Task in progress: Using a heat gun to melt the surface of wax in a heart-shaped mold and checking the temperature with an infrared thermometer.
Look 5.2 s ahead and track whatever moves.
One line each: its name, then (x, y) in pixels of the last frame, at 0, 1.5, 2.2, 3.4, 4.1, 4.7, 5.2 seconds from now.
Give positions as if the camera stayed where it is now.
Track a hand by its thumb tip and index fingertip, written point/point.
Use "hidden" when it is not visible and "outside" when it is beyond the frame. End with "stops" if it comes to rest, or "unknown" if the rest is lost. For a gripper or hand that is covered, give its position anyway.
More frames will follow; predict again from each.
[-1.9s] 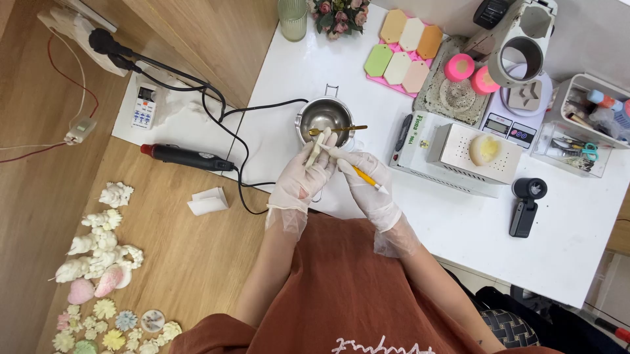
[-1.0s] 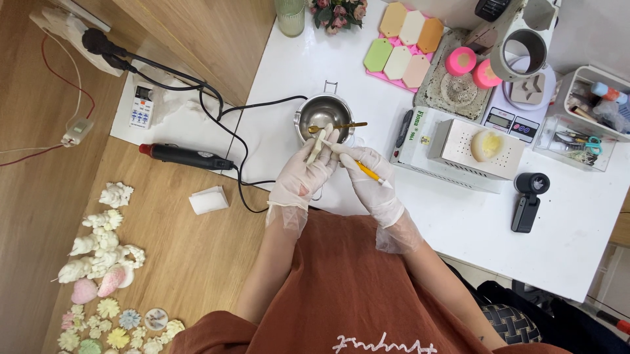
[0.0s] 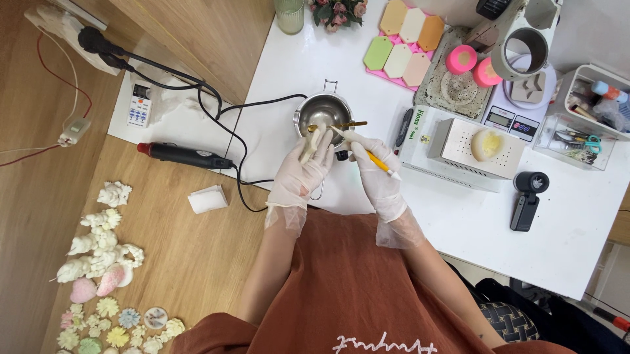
cream star-shaped wax piece: (312, 145) (307, 165) (359, 143) (480, 126) (410, 69) (404, 72) (404, 71)
yellow-handled craft knife: (372, 157) (370, 153) (408, 200) (566, 206) (557, 184) (558, 167) (561, 167)
left hand: (301, 139)/(315, 130) (287, 155)/(308, 148) (352, 131)/(357, 119) (463, 153)/(481, 81) (405, 80)/(410, 40) (395, 87)/(411, 48) (392, 87)/(408, 47)
right hand: (354, 148)/(350, 135) (361, 145)/(350, 145) (399, 195)/(387, 189) (564, 191)/(547, 179) (556, 170)/(541, 163) (555, 153)/(541, 148) (558, 153)/(542, 147)

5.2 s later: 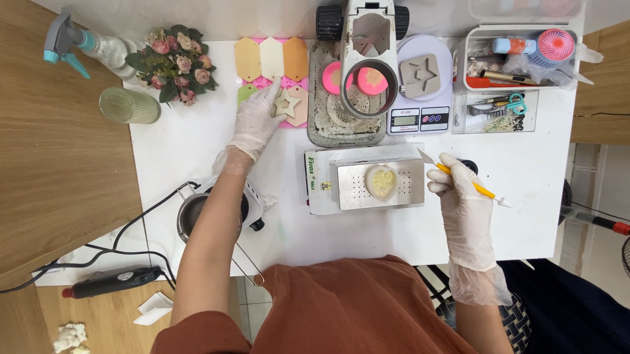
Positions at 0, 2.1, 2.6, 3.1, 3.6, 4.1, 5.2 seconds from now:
yellow-handled craft knife: (465, 179) (452, 185) (438, 63) (419, 62) (417, 63) (413, 60) (420, 90)
black heat gun with red nozzle: (113, 281) (113, 281) (113, 281) (113, 281) (113, 281) (113, 281) (146, 250)
left hand: (286, 121)/(279, 76) outside outside outside outside outside (152, 251)/(148, 238)
right hand: (457, 166)/(444, 158) (438, 195)/(436, 182) (440, 80)/(428, 54) (423, 66)/(409, 57) (428, 71)/(409, 60) (430, 69)/(415, 60) (338, 279)/(329, 263)

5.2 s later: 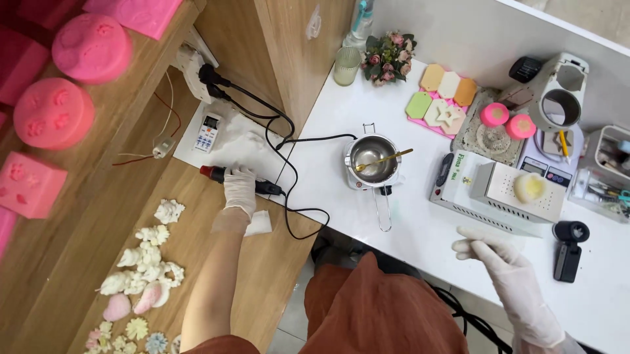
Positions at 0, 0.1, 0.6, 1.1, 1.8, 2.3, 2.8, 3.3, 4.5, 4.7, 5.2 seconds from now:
black heat gun with red nozzle: (241, 181) (240, 183) (295, 220) (415, 274) (487, 322) outside (622, 211) (616, 218) (614, 207) (613, 206) (606, 203)
left hand: (247, 184)/(250, 173) (244, 182)/(247, 179) (294, 238)/(275, 227) (374, 292)/(368, 252) (369, 186)/(391, 150) (438, 325)/(435, 309) (484, 267)/(493, 248) (491, 279)/(514, 258) (496, 279)/(530, 265) stops
right hand: (479, 244)/(465, 234) (446, 246)/(435, 235) (322, 251)/(308, 227) (458, 268)/(446, 250) (461, 329)/(468, 301) outside (623, 190)/outside (622, 200)/outside (623, 188)/outside (624, 187)/outside (618, 188)/outside

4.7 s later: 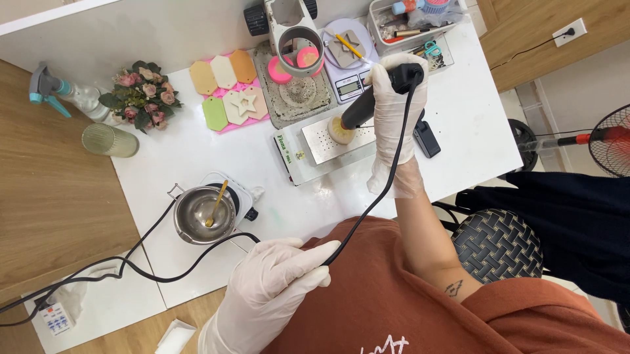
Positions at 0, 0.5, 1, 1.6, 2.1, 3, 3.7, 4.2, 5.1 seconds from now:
left hand: (324, 274)/(332, 245) (326, 273)/(332, 243) (327, 273)/(331, 242) (326, 272)/(327, 241) (325, 268)/(327, 239) (326, 269)/(329, 238) (326, 268)/(329, 238) (328, 267)/(329, 237) (338, 265)/(341, 230)

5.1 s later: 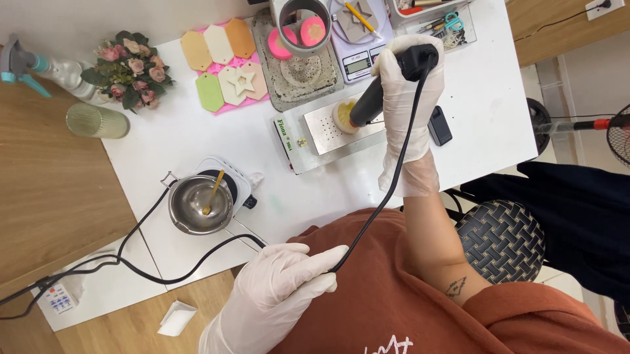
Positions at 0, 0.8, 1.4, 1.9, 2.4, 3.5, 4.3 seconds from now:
left hand: (334, 282)/(340, 250) (333, 275)/(346, 237) (335, 270)/(345, 230) (337, 268)/(345, 230) (335, 270)/(346, 232) (334, 273)/(343, 238) (334, 276)/(344, 239)
right hand: (384, 56)/(399, 48) (386, 55)/(397, 55) (396, 56)/(407, 54) (395, 61)/(406, 60) (399, 60)/(408, 59) (382, 66)/(395, 62) (394, 62)/(402, 64)

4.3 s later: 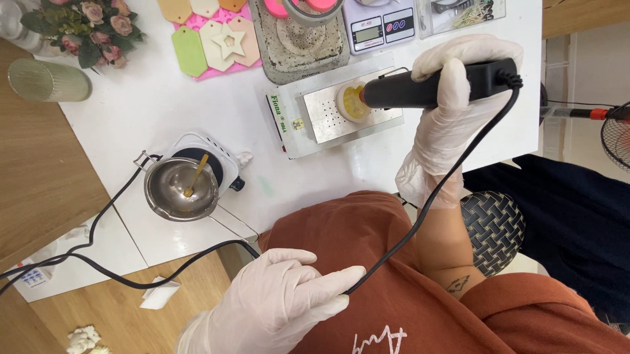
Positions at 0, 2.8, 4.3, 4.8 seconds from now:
black heat gun with red nozzle: (435, 85) hidden (105, 280) (95, 272)
right hand: (450, 60)/(457, 61) outside (290, 195)/(275, 184) (360, 164)/(366, 139)

